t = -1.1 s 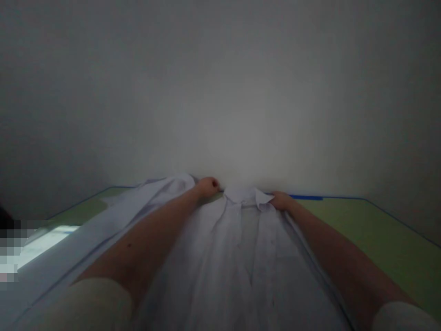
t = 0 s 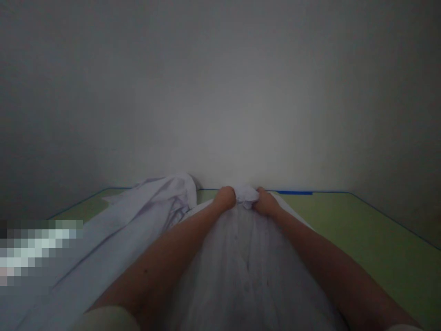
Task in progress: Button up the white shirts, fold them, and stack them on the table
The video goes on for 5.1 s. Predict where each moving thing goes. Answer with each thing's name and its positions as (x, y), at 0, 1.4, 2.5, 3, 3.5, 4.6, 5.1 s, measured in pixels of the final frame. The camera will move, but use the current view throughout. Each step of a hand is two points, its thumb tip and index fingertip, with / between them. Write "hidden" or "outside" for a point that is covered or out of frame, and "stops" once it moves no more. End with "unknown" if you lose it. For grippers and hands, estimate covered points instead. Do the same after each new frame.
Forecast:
white button-up shirt: (245, 267) (252, 251) (250, 240) (254, 237) (257, 234) (262, 228) (265, 228)
left hand: (235, 198)/(233, 198) (242, 191)/(240, 192) (245, 185)/(248, 187) (246, 185)/(249, 185) (248, 183)/(250, 182) (255, 178)/(257, 178) (257, 176)/(258, 175)
right hand: (254, 204)/(257, 196) (251, 194)/(252, 197) (249, 186)/(247, 186) (250, 185)/(248, 187) (252, 183)/(248, 183) (258, 178)/(256, 181) (260, 175)/(258, 178)

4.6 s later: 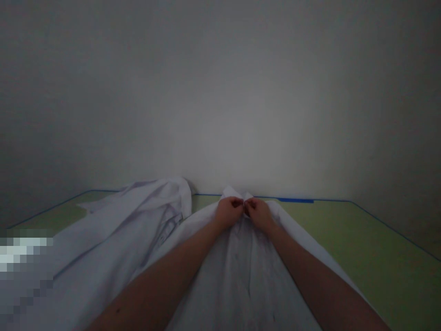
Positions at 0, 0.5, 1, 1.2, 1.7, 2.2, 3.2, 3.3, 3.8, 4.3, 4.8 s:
white button-up shirt: (245, 271) (248, 271) (249, 266) (250, 265) (253, 274) (252, 269) (254, 275) (253, 275) (254, 278) (256, 282) (258, 287)
left hand: (243, 205)/(244, 204) (246, 202)/(247, 202) (239, 193)/(238, 192) (240, 197)/(241, 193) (246, 220)/(244, 220) (250, 216)/(251, 218) (252, 219)/(252, 220) (252, 220)/(252, 220) (252, 223)/(253, 222) (252, 225)/(252, 229) (251, 226)/(252, 219)
right hand: (246, 205)/(244, 208) (249, 203)/(246, 205) (256, 214)/(259, 212) (261, 214)/(263, 215) (255, 215)/(256, 217) (254, 213)/(254, 215) (258, 217)/(256, 218) (257, 220)/(254, 221) (258, 223)/(255, 229) (256, 226)/(254, 226) (259, 229)/(257, 231)

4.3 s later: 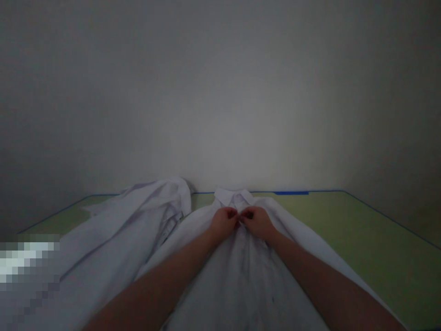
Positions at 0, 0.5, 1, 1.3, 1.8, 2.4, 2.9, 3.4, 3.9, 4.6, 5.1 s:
white button-up shirt: (243, 268) (245, 273) (246, 278) (246, 285) (245, 285) (243, 281) (244, 283) (243, 294) (242, 298) (245, 288) (245, 291)
left hand: (239, 219)/(239, 222) (237, 220)/(238, 214) (239, 223)/(237, 221) (243, 263)/(237, 262) (249, 255)/(242, 254) (246, 261)/(242, 254) (243, 261)/(241, 257) (241, 254)/(240, 260) (240, 260)/(240, 252) (244, 232)/(243, 225) (254, 281)/(250, 283)
right hand: (241, 219)/(240, 219) (244, 222)/(243, 224) (251, 255)/(259, 239) (264, 246)/(263, 246) (250, 242)/(254, 249) (253, 257)/(258, 264) (250, 257)/(250, 263) (249, 259)/(247, 262) (250, 258)/(249, 262) (264, 287)/(265, 277) (267, 275)/(272, 277)

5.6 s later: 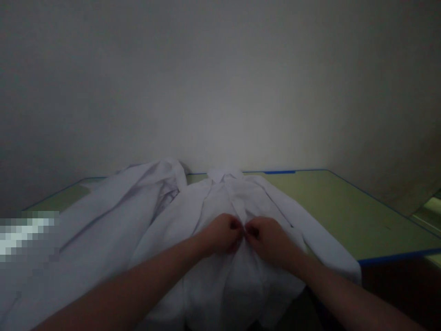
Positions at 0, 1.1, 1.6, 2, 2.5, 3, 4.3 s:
white button-up shirt: (234, 248) (233, 235) (234, 234) (233, 235) (234, 235) (237, 235) (232, 248)
left hand: (240, 234)/(240, 240) (245, 226)/(240, 229) (241, 228)/(239, 231) (236, 218)/(238, 209) (238, 209)/(237, 204) (248, 249)/(242, 250) (246, 280)/(246, 289)
right hand: (249, 234)/(252, 241) (246, 230)/(243, 232) (250, 228)/(250, 231) (248, 236)/(253, 235) (258, 236)/(264, 235) (262, 251)/(268, 252) (259, 289)/(254, 289)

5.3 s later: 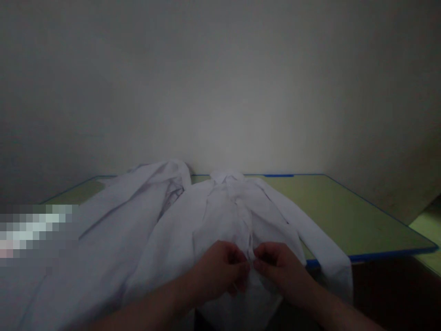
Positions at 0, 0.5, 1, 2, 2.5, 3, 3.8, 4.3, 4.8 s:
white button-up shirt: (232, 237) (232, 239) (232, 241) (232, 246) (230, 251) (226, 259) (222, 236) (226, 232) (225, 233)
left hand: (249, 269)/(247, 277) (249, 276)/(248, 279) (252, 271)/(246, 277) (240, 280)/(242, 285) unknown
right hand: (255, 265)/(255, 265) (261, 284)/(254, 286) (258, 276)/(253, 282) (257, 277)/(258, 282) (259, 281)/(254, 277) (232, 302)/(235, 260) (235, 203)/(230, 189) (238, 193)/(234, 185) (235, 204)/(230, 203)

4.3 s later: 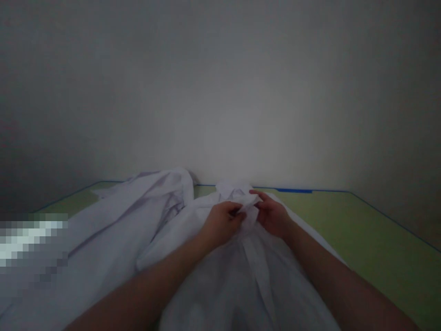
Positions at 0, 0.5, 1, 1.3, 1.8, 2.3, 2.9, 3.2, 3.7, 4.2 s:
white button-up shirt: (241, 257) (239, 260) (238, 262) (237, 264) (235, 267) (233, 271) (230, 273) (229, 276) (226, 279) (224, 283)
left hand: (246, 216)/(247, 214) (243, 213)/(239, 219) (240, 209)/(242, 212) (241, 216)/(239, 216) (237, 219)/(236, 222) (236, 223)/(235, 232) (234, 227)/(236, 233) (231, 230)/(234, 235) (231, 233)/(235, 237) (227, 233)/(230, 237)
right hand: (256, 206)/(251, 193) (252, 220)/(246, 218) (247, 217)/(244, 218) (246, 212)/(245, 215) (242, 219)/(239, 217) (242, 221)/(239, 220) (240, 227)/(238, 227) (238, 233)/(236, 227) (238, 235)/(237, 234) (234, 238)/(234, 240)

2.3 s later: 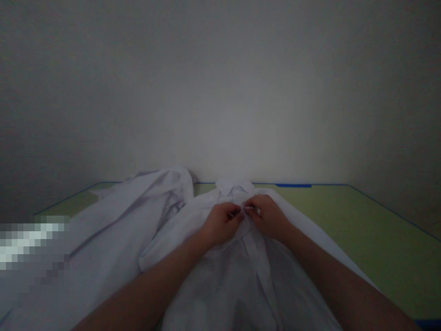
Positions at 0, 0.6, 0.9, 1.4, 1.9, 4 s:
white button-up shirt: (241, 257) (239, 260) (238, 262) (235, 265) (233, 269) (221, 283)
left hand: (242, 213)/(242, 221) (240, 217)/(243, 222) (237, 219)/(241, 224) (238, 222)/(242, 227) (234, 223)/(237, 226) (237, 282)/(249, 277)
right hand: (247, 211)/(245, 209) (247, 216)/(244, 216) (244, 222)/(242, 217) (244, 224)/(244, 223) (241, 227)/(241, 229) unknown

